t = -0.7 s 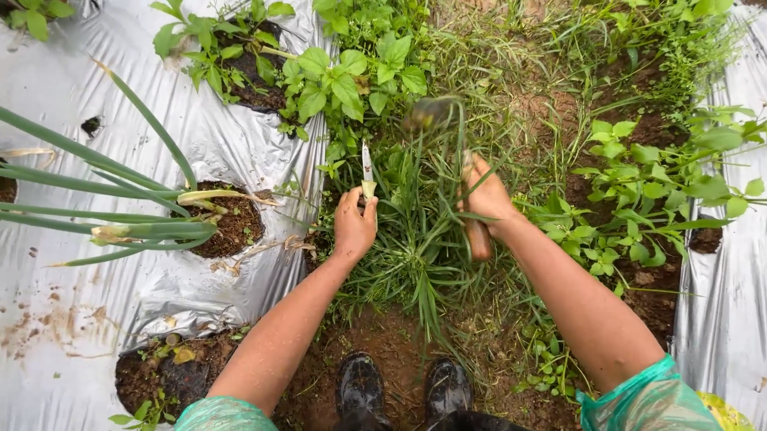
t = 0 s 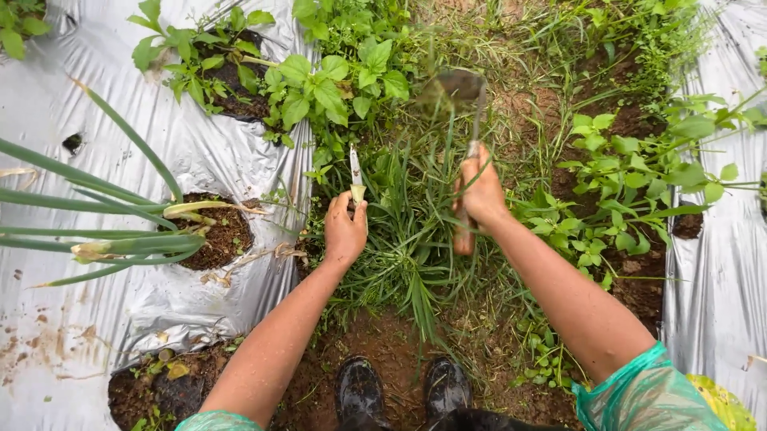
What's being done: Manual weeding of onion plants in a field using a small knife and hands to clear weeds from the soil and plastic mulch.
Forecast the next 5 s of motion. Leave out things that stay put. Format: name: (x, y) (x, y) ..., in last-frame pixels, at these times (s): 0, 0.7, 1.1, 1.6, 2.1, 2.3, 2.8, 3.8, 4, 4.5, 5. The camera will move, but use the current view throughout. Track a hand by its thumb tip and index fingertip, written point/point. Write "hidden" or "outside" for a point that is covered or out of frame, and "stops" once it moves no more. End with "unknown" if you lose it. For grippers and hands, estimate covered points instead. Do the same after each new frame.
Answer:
small knife with pale handle: (357, 182) (342, 191) (379, 214) (359, 211) (366, 197) (374, 173) stops
hand hoe with wooden handle: (472, 151) (417, 189) (458, 255) (451, 175) (465, 264) (463, 235) (467, 215) (445, 207) stops
pile of grass and leafy weeds: (407, 233) (398, 239) (427, 257) (413, 253) (421, 263) (424, 251) (425, 244) stops
left hand: (361, 204)/(357, 198) (350, 210)/(346, 205) (383, 235)/(379, 228) (366, 235)/(361, 224) (375, 215)/(350, 195) (384, 223)/(356, 196) (378, 248)/(374, 236) (320, 232)/(318, 233) (323, 223)/(322, 232) (326, 215)/(327, 223) (315, 223)/(318, 231)
right hand: (464, 160)/(468, 151) (419, 195)/(419, 187) (466, 274)/(463, 253) (458, 200)/(460, 181) (463, 268)/(459, 258) (466, 246)/(462, 229) (469, 234)/(465, 216) (353, 224)/(350, 207) (342, 210)/(349, 197) (342, 212)/(342, 207) (342, 203)/(344, 208)

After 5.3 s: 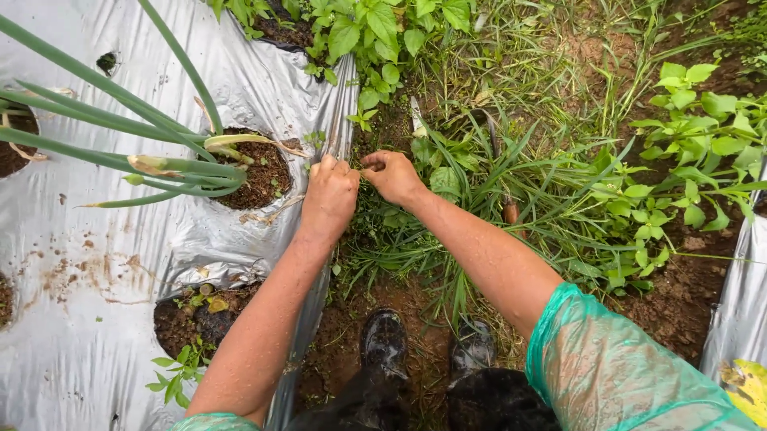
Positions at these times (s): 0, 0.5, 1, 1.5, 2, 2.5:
left hand: (349, 177)/(352, 185) (353, 183)/(354, 187) (358, 190)/(362, 192) (355, 214)/(355, 205) (372, 195)/(369, 189) (381, 190)/(388, 189)
right hand: (360, 174)/(361, 162) (365, 171)/(359, 166) (374, 204)/(368, 178) (375, 217)/(364, 203) (391, 191)/(390, 189) (384, 187)/(392, 196)

